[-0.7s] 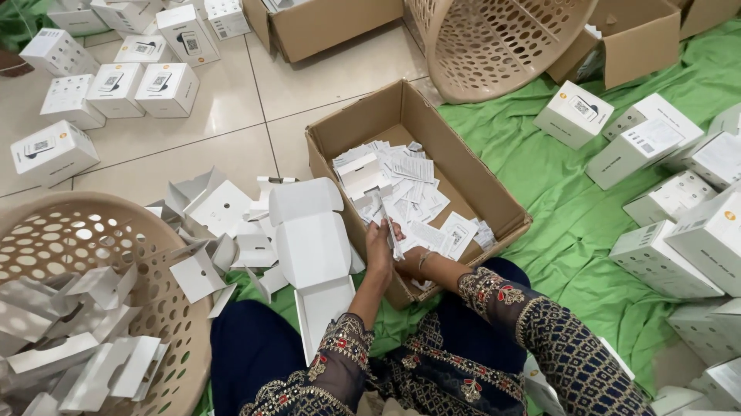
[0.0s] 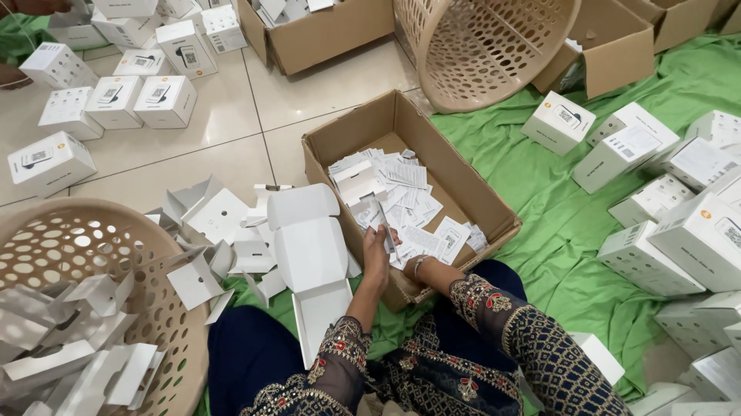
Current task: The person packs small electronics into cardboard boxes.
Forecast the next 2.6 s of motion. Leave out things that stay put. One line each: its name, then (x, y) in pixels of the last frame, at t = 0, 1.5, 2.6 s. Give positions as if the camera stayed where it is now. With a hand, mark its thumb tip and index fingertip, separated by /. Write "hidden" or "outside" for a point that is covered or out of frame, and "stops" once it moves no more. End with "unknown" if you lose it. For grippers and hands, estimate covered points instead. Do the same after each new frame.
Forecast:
small folded white paper leaflets: (381, 222) (253, 295) (220, 257)
white QR code card: hidden (327, 345) (310, 355)
left hand: (380, 223)/(390, 228) (263, 301)/(253, 291) (244, 274)/(238, 262)
right hand: (421, 285)/(419, 279) (343, 317)/(338, 307) (294, 329)/(286, 319)

